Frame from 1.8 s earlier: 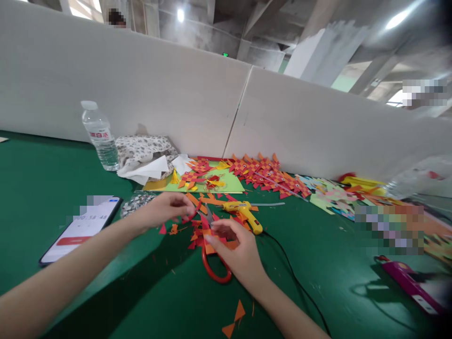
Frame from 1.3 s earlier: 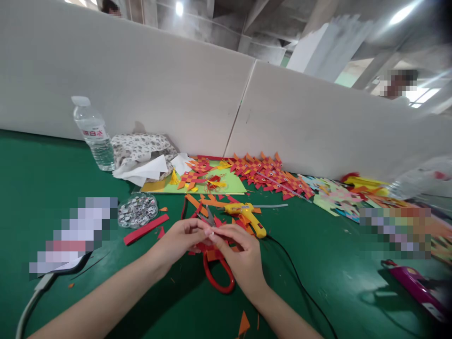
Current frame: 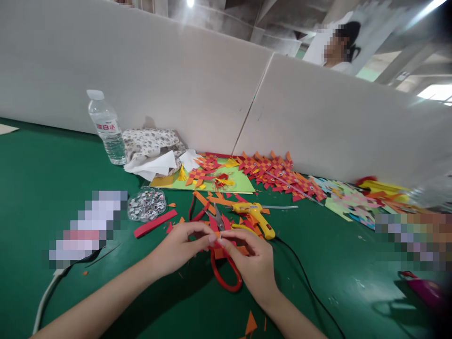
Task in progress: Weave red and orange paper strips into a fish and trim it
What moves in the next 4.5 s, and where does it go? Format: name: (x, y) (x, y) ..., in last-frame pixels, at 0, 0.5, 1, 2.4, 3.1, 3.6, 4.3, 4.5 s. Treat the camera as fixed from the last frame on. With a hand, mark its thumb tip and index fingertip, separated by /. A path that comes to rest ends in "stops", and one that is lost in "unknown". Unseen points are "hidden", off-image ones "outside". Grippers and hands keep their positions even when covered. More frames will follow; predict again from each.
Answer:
left hand: (218, 235)/(218, 243) (220, 242)/(221, 247) (220, 241)/(221, 247) (219, 246)/(221, 250) (220, 248)/(222, 252) stops
right hand: (223, 239)/(222, 235) (221, 244)/(218, 241) (220, 244)/(218, 241) (219, 249)/(220, 246) (219, 252)/(221, 247) stops

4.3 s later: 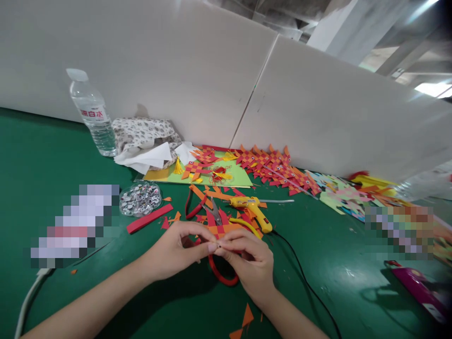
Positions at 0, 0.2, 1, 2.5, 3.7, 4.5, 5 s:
right hand: (217, 249)/(218, 247) (217, 249)/(219, 247) (217, 251)/(218, 250) (219, 248)/(222, 243) (221, 253)/(228, 248) (219, 255)/(226, 251) (217, 255)/(223, 250)

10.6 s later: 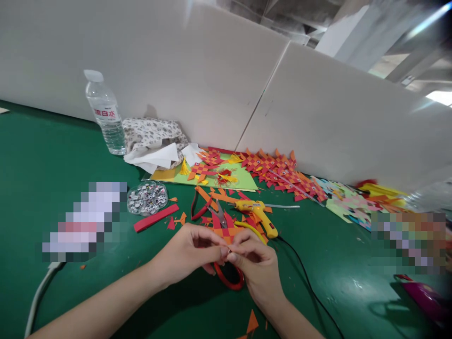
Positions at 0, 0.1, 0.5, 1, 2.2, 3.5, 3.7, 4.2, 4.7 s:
small googly eye: (229, 251) (230, 251) (229, 248) (229, 249) (231, 240) (230, 253) stops
left hand: (232, 251)/(231, 252) (232, 250)/(231, 252) (231, 249)/(225, 250) (230, 251)/(227, 254) (228, 238)/(216, 238) (230, 251)/(224, 283) (230, 251)/(226, 284) (230, 254)/(229, 286) (231, 253)/(232, 286)
right hand: (227, 255)/(233, 252) (227, 255)/(233, 251) (227, 252)/(233, 247) (226, 253)/(232, 248) (232, 243)/(234, 235) (227, 259)/(230, 251) unknown

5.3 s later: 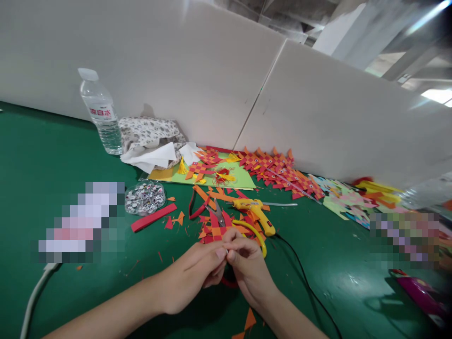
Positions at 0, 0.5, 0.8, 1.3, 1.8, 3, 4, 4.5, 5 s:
small googly eye: (227, 250) (224, 253) (233, 239) (227, 246) (226, 248) (228, 247) (222, 246) stops
left hand: (227, 245)/(219, 277) (229, 247)/(228, 276) (226, 235)/(218, 244) (228, 246)/(211, 232) (227, 247)/(208, 232) (229, 246)/(203, 231) (225, 244)/(202, 231) (226, 239)/(200, 230) (226, 243)/(201, 231)
right hand: (228, 256)/(229, 248) (223, 256)/(226, 250) (232, 242)/(234, 235) (226, 249)/(230, 242) (224, 250)/(227, 245) (225, 250)/(229, 244) (222, 250)/(224, 246) (223, 247)/(227, 240) (222, 248)/(226, 242)

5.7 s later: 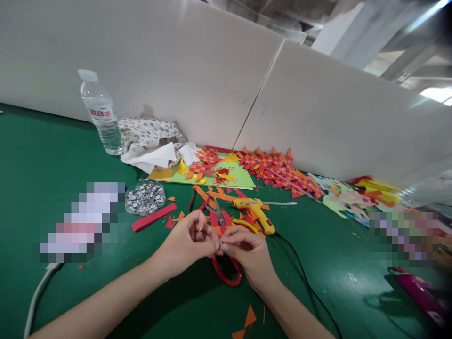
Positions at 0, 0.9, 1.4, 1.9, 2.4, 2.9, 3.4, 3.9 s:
red and orange woven paper fish: (222, 230) (221, 232) (222, 232) (222, 231) (224, 227) (230, 217) stops
small googly eye: (220, 244) hidden hidden hidden hidden hidden hidden (225, 234)
left hand: (221, 242)/(201, 231) (202, 227)/(205, 229) (206, 237)/(208, 237) (205, 239)/(208, 238) (208, 242)/(213, 240) (219, 248)/(227, 233) (219, 243)/(225, 225) (218, 238)/(223, 221)
right hand: (221, 248)/(225, 243) (221, 248)/(218, 251) (220, 247)/(216, 253) (220, 248)/(217, 254) (220, 247)/(217, 253) (226, 241)/(219, 245) (229, 238)/(220, 240) (230, 236)/(227, 240)

